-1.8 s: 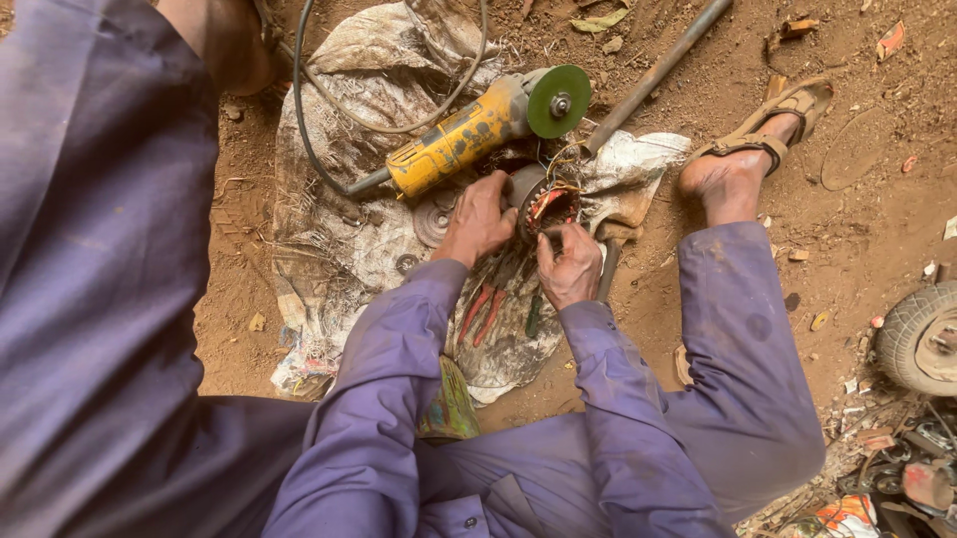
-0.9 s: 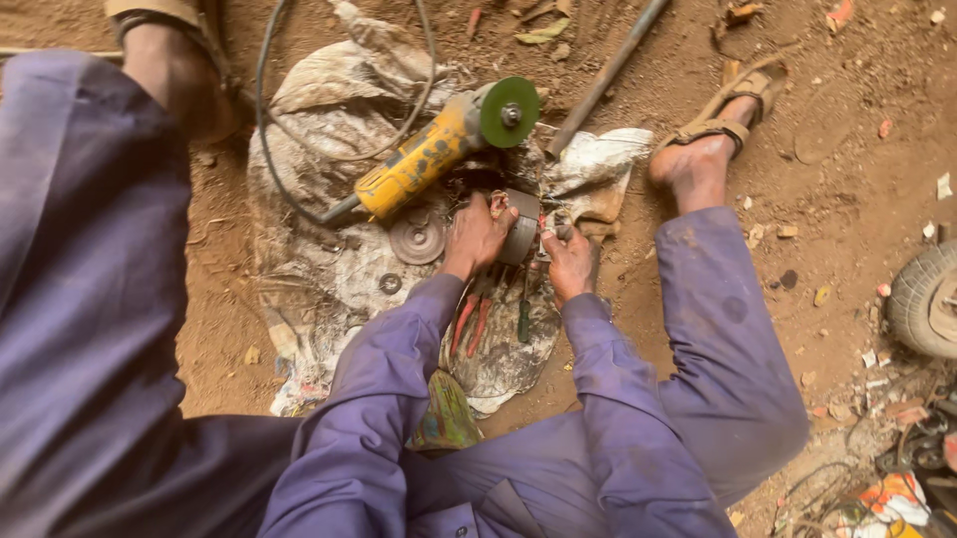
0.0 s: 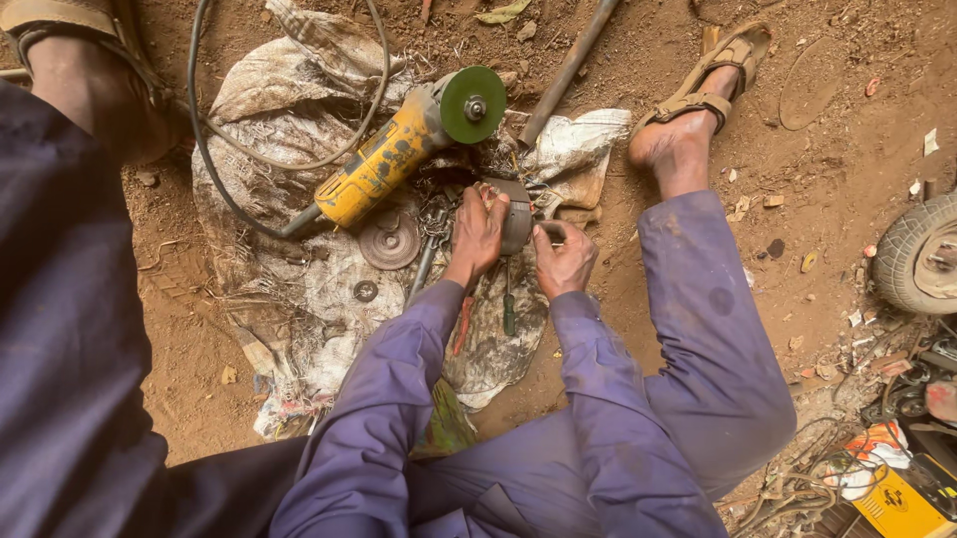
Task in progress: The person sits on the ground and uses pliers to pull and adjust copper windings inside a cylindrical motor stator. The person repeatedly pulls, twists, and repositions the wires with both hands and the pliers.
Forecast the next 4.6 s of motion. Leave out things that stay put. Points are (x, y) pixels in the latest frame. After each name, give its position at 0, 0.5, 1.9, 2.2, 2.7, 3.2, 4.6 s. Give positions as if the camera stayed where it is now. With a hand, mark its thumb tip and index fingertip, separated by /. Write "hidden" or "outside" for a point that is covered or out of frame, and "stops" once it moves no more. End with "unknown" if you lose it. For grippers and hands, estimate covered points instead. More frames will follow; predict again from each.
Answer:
cylindrical motor stator with copper windings: (510, 215) (512, 216) (511, 218) (511, 217) (510, 218) (508, 218) (486, 223)
left hand: (511, 183)/(486, 186) (512, 183)/(487, 186) (514, 184)/(489, 183) (512, 188)/(489, 193) (513, 187)/(488, 189) (509, 190)/(487, 197) (475, 194)/(474, 206)
right hand: (535, 221)/(537, 221) (532, 214)/(535, 222) (526, 225)/(533, 224) (530, 225)/(531, 225) (529, 217)/(530, 226) (531, 229)/(533, 231) (505, 218)/(505, 210)

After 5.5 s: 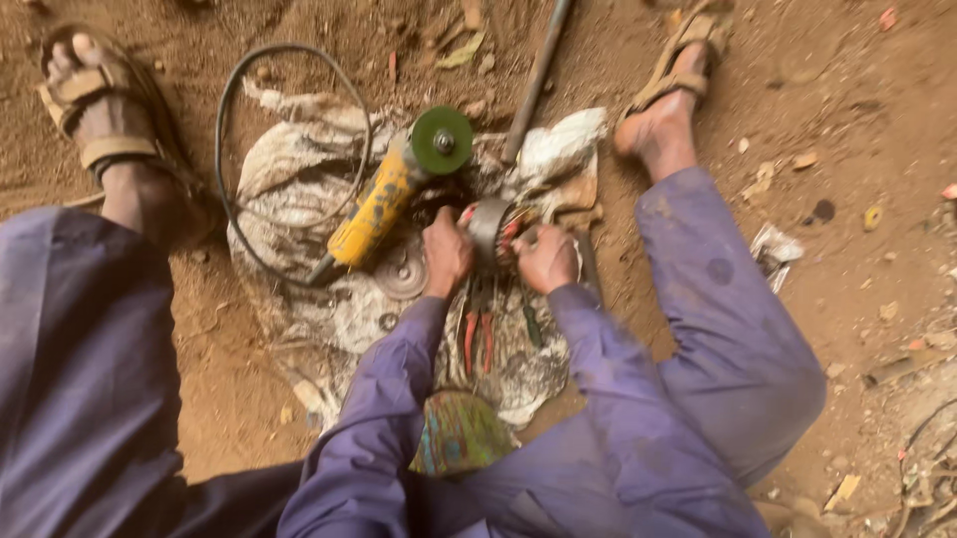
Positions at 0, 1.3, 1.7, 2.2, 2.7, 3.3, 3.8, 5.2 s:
red-handled pliers: (478, 327) (478, 327) (476, 312) (514, 331) (520, 291) (521, 278) (515, 291) (533, 311)
left hand: (469, 206)/(455, 211) (459, 233)/(443, 223) (483, 317)/(479, 325) (505, 314)/(491, 314) (521, 292)/(521, 274) (518, 276)/(511, 262) (494, 259)/(438, 204) (490, 266)/(441, 203)
right hand: (510, 230)/(517, 238) (527, 241)/(526, 226) (569, 230)/(568, 232) (509, 289)/(529, 297) (529, 298)/(518, 294) (537, 265)/(516, 263) (536, 284)/(514, 281) (550, 322)/(542, 319)

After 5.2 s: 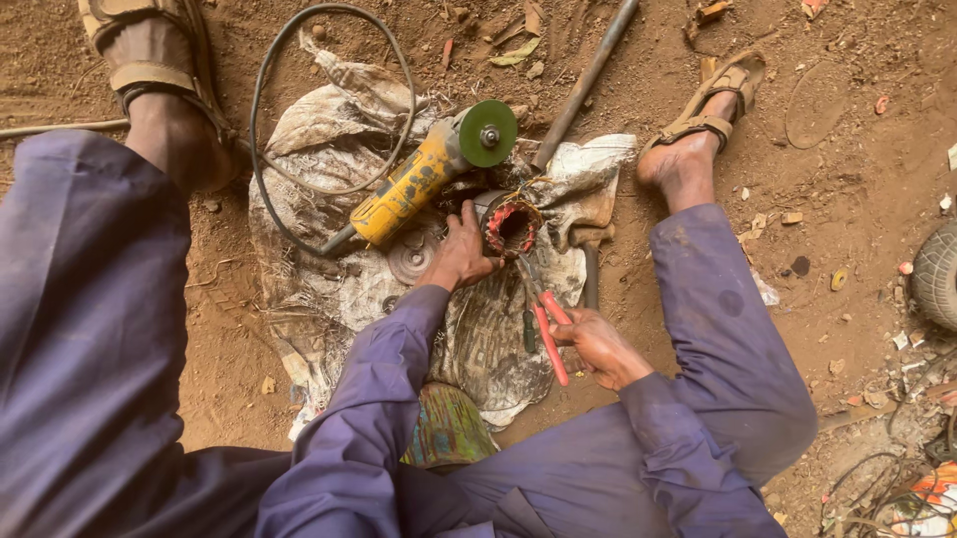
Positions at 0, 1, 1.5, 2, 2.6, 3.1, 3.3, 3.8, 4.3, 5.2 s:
cylindrical motor stator with copper windings: (508, 226) (508, 227) (509, 227) (509, 227) (508, 224) (508, 224) (509, 224) (509, 225) (514, 228) (532, 248)
red-handled pliers: (543, 314) (544, 315) (539, 360) (544, 336) (547, 311) (548, 306) (548, 304) (553, 290) (553, 308) (603, 358)
left hand: (503, 264)/(464, 193) (508, 266)/(465, 194) (506, 219)/(459, 198) (509, 212)/(463, 195) (511, 213)/(463, 192) (513, 216)/(463, 194) (513, 214)/(464, 193) (510, 214)/(465, 195) (507, 228)/(465, 209) (524, 244)/(496, 225)
right hand: (554, 328)/(545, 324) (544, 335)/(547, 335) (543, 369)/(547, 389) (553, 354)/(540, 346) (555, 331)/(553, 336) (555, 330)/(562, 342) (557, 329)/(567, 343) (558, 314)/(566, 324) (559, 326)/(556, 333) (597, 382)/(585, 359)

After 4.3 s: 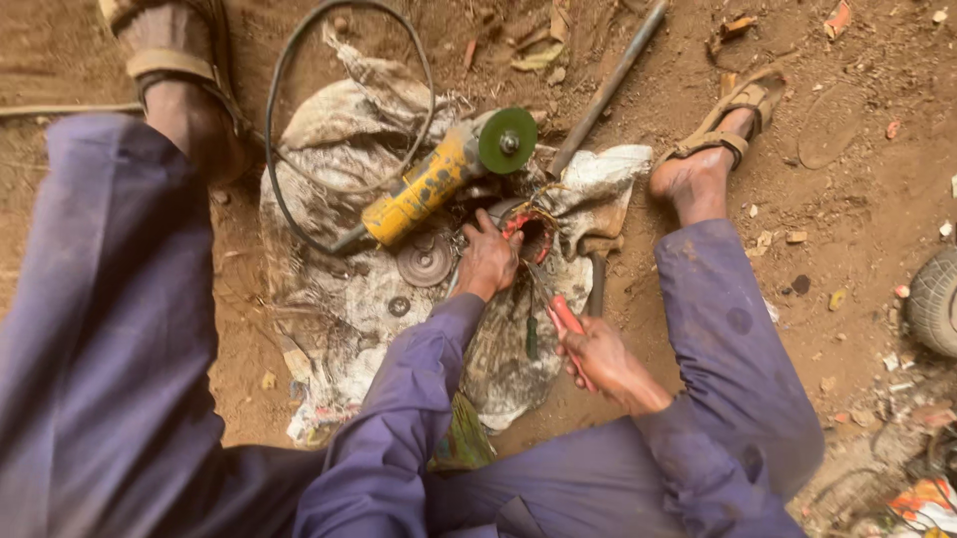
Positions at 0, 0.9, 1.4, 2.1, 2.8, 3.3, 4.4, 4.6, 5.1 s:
cylindrical motor stator with copper windings: (525, 233) (540, 254) stops
red-handled pliers: (562, 317) (606, 372) (554, 349) (560, 334) (548, 331) (556, 312) (575, 346) (567, 343) (562, 338)
left hand: (518, 233)/(475, 210) (533, 249)/(505, 228) (519, 245)/(499, 242) (521, 262)/(518, 273) (521, 257)/(528, 255) (514, 240)/(511, 239) (527, 255)/(526, 253) (527, 252)/(521, 265) (524, 257)/(517, 270)
right hand: (566, 334)/(562, 341) (602, 394)/(589, 368) (561, 368)/(552, 350) (560, 352)/(555, 328) (555, 351)/(543, 342) (556, 341)/(569, 349) (579, 364)/(564, 342) (572, 360)/(561, 341) (565, 355)/(553, 344)

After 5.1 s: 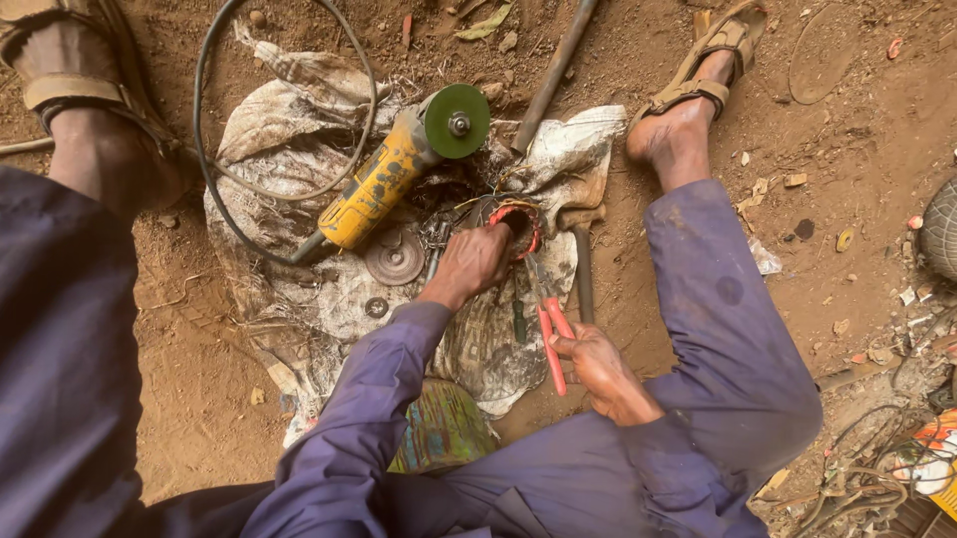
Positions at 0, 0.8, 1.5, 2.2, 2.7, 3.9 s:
left hand: (500, 238)/(495, 253) (524, 246)/(519, 252) (524, 237)/(507, 247) (522, 236)/(514, 243) (509, 234)/(509, 242) (508, 231)/(505, 231)
right hand: (552, 336)/(541, 324) (562, 326)/(551, 317) (559, 325)/(552, 305) (557, 326)/(553, 299) (553, 322)/(541, 305) (563, 322)/(554, 320)

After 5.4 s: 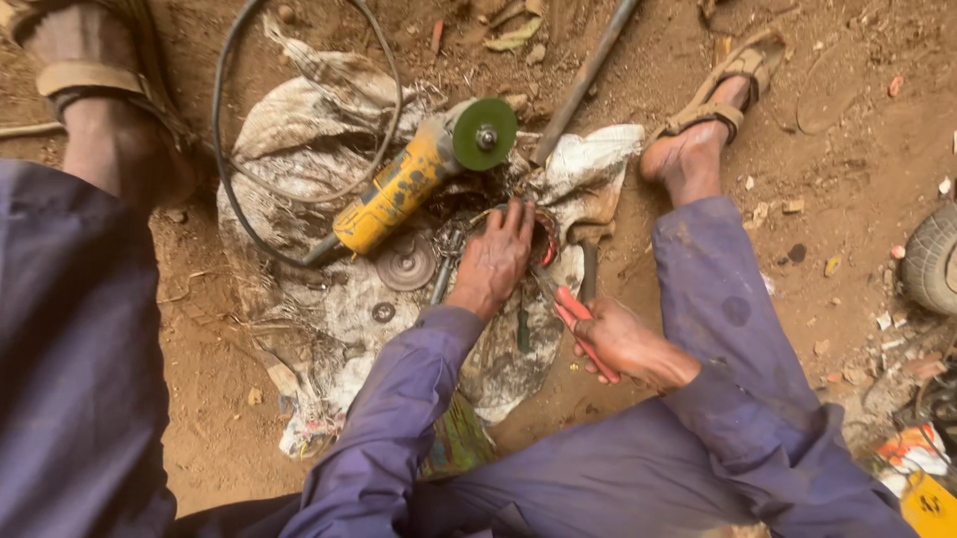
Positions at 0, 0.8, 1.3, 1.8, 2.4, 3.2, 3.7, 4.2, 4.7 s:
cylindrical motor stator with copper windings: (528, 238) (526, 243) (532, 233) (517, 217) (502, 246) (512, 250) (512, 253) (512, 250) (518, 255)
red-handled pliers: (570, 312) (665, 323) (605, 305) (615, 247) (565, 302) (524, 294) (529, 302) stops
left hand: (499, 247)/(525, 199) (500, 254)/(532, 204) (530, 250)/(567, 217) (529, 239)/(523, 201) (491, 242)/(495, 219) (508, 268)/(514, 234) (502, 253)/(514, 235) (504, 294)/(488, 210) (496, 267)/(499, 204)
right hand: (576, 324)/(581, 336) (662, 342)/(654, 353) (585, 297)/(571, 273) (590, 255)/(577, 232) (564, 327)/(550, 303) (526, 314)/(515, 300) (518, 313)/(514, 311) (525, 323)/(522, 331) (526, 323)/(523, 327)

